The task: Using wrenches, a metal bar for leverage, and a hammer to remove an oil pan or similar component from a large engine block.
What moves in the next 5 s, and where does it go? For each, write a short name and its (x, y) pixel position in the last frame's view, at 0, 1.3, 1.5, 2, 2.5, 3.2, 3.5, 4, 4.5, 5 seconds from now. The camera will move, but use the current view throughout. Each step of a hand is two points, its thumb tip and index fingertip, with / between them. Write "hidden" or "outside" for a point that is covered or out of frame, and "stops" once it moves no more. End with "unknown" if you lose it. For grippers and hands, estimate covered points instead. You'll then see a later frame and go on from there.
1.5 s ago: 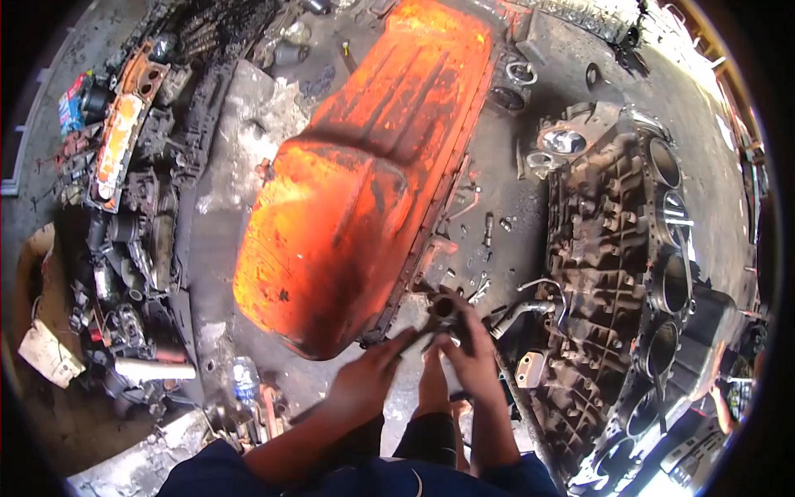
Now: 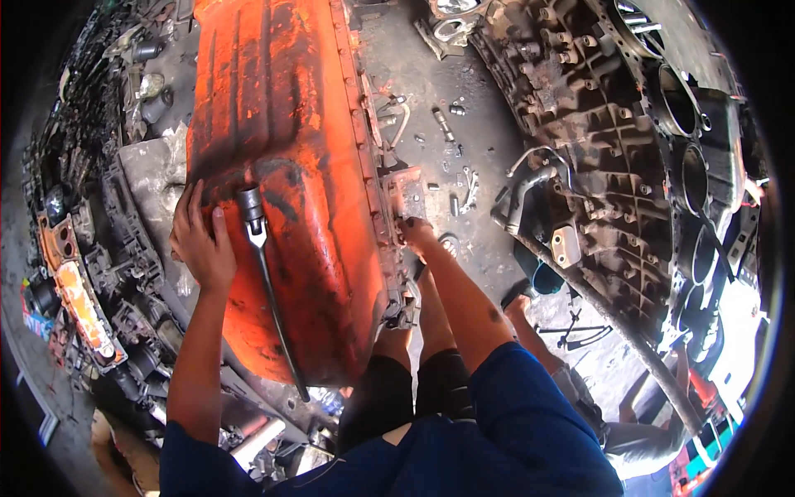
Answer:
left hand: (217, 207)/(199, 182) (223, 205)/(205, 177) (223, 206)/(206, 178) (226, 202)/(209, 174) (247, 193)/(229, 163) (227, 203)/(208, 175) stops
right hand: (394, 223)/(401, 234) (411, 233)/(407, 223) (406, 238)/(406, 223) (416, 233)/(410, 210) (423, 218)/(424, 186) (411, 226)/(400, 187) (417, 228)/(416, 221) (404, 223)/(402, 202) (404, 224)/(401, 206) (405, 224)/(402, 192)

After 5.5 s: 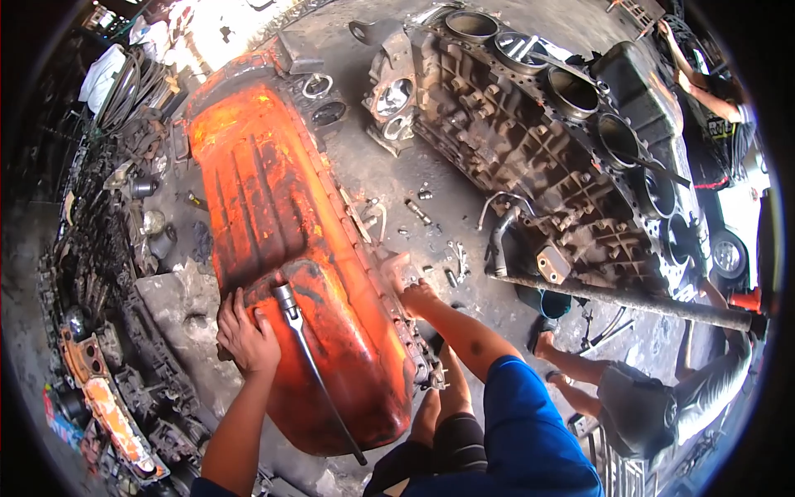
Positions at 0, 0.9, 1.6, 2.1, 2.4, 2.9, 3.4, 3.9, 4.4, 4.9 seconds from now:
right hand: (410, 306)/(401, 290) (408, 313)/(402, 301) (404, 305)/(410, 307) (412, 306)/(416, 307) (403, 309)/(406, 306) (406, 308)/(408, 306) (398, 308)/(406, 310) (406, 309)/(409, 308) (402, 299)/(410, 307) (408, 291)/(415, 297)

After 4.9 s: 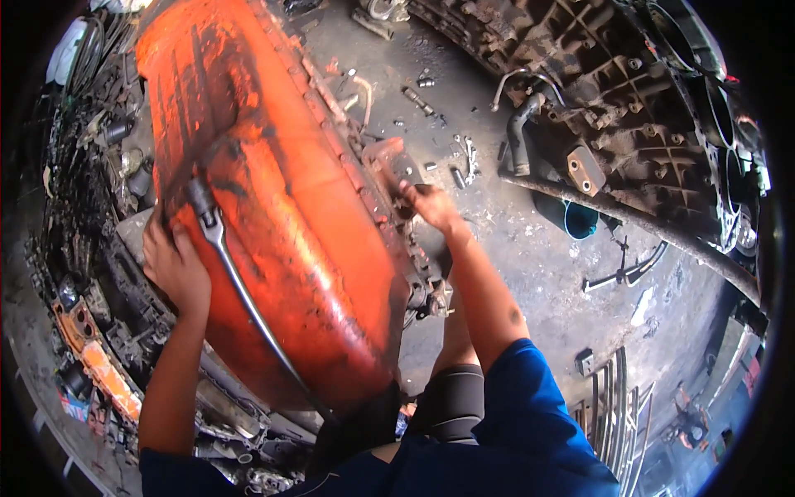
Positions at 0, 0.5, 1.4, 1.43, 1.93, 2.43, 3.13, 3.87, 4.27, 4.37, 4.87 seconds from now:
small dark socket: (407, 194) (407, 197) (411, 199) (410, 197) (410, 201) (409, 202) (406, 201) (490, 315) (521, 362) (521, 393) hidden
left hand: (175, 224)/(158, 205) (172, 229)/(157, 210) (174, 228)/(160, 208) (173, 228)/(159, 208) (172, 229)/(158, 209) (174, 228)/(158, 211) (175, 228)/(158, 213) (176, 228)/(157, 211) (194, 205)/(171, 186) (189, 196)/(174, 179) (275, 418)/(276, 414)
right hand: (402, 188)/(412, 197) (400, 190)/(408, 195) (404, 208)/(400, 199) (402, 205)/(400, 198) (397, 202)/(403, 200) (401, 201)/(404, 198) (396, 197)/(408, 200) (473, 226)/(483, 212) (509, 364)/(512, 366) (511, 392)/(512, 394) (468, 450)/(476, 441)

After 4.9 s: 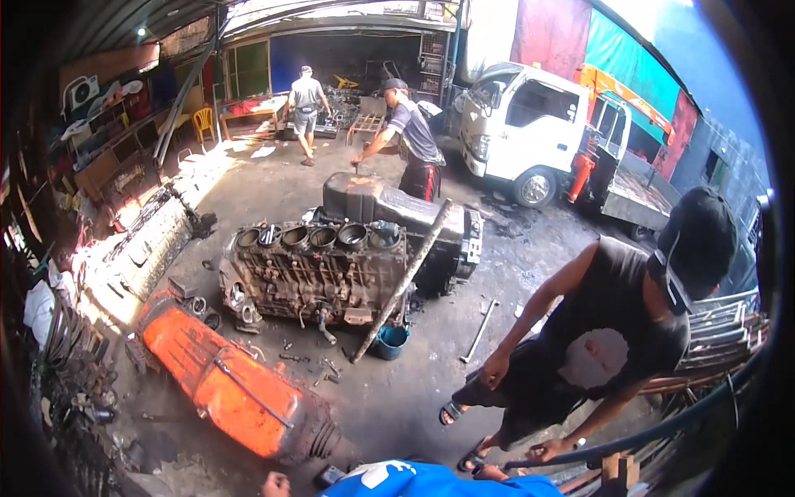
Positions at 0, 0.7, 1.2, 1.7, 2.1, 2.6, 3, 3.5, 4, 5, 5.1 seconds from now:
small dark socket: hidden hidden hidden hidden (392, 420) (329, 372) (291, 378) (287, 377) (284, 379) (285, 374) (288, 381)
left hand: (274, 471)/(273, 467) (308, 479)/(306, 475) (298, 491)/(296, 487) outside (246, 452)/(244, 450) (219, 391)/(207, 386) stops
right hand: (469, 473)/(473, 469) (475, 469)/(472, 465) (454, 473)/(450, 473) (446, 474)/(446, 471) (389, 425)/(388, 421) (327, 372)/(331, 372) (285, 381)/(291, 381) (281, 383)/(285, 384) (280, 382)/(282, 383) (282, 376)/(285, 376) (283, 382)/(287, 383)

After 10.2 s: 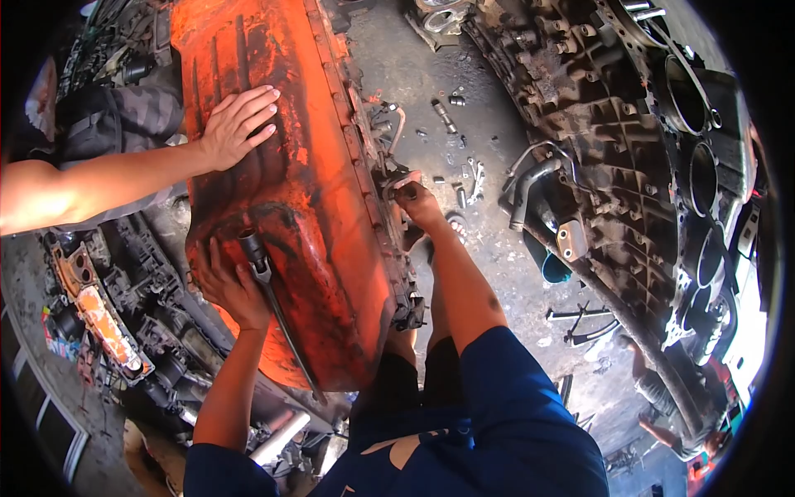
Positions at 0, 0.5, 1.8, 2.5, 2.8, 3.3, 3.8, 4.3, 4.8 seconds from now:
long steel breaker bar with socket: (281, 319) (281, 319) (419, 384) (428, 254) (400, 244) (416, 261) (424, 256) (422, 272) (459, 340)
small dark socket: (409, 193) (462, 227) (469, 313) hidden hidden hidden hidden hidden hidden
left hand: (241, 261)/(213, 237) (248, 254)/(220, 232) (414, 400)/(404, 388) (428, 284)/(425, 262) (402, 268)/(405, 240) (424, 304)/(413, 282) (437, 280)/(420, 248) (437, 311)/(432, 286) (467, 355)/(463, 333)
right hand: (398, 196)/(402, 194) (455, 226)/(466, 217) (447, 311)/(479, 291) (414, 187)/(410, 192) (395, 188)/(394, 192) (396, 195)/(391, 191) (469, 263)/(468, 253) (585, 421)/(587, 412) (662, 422)/(676, 413)

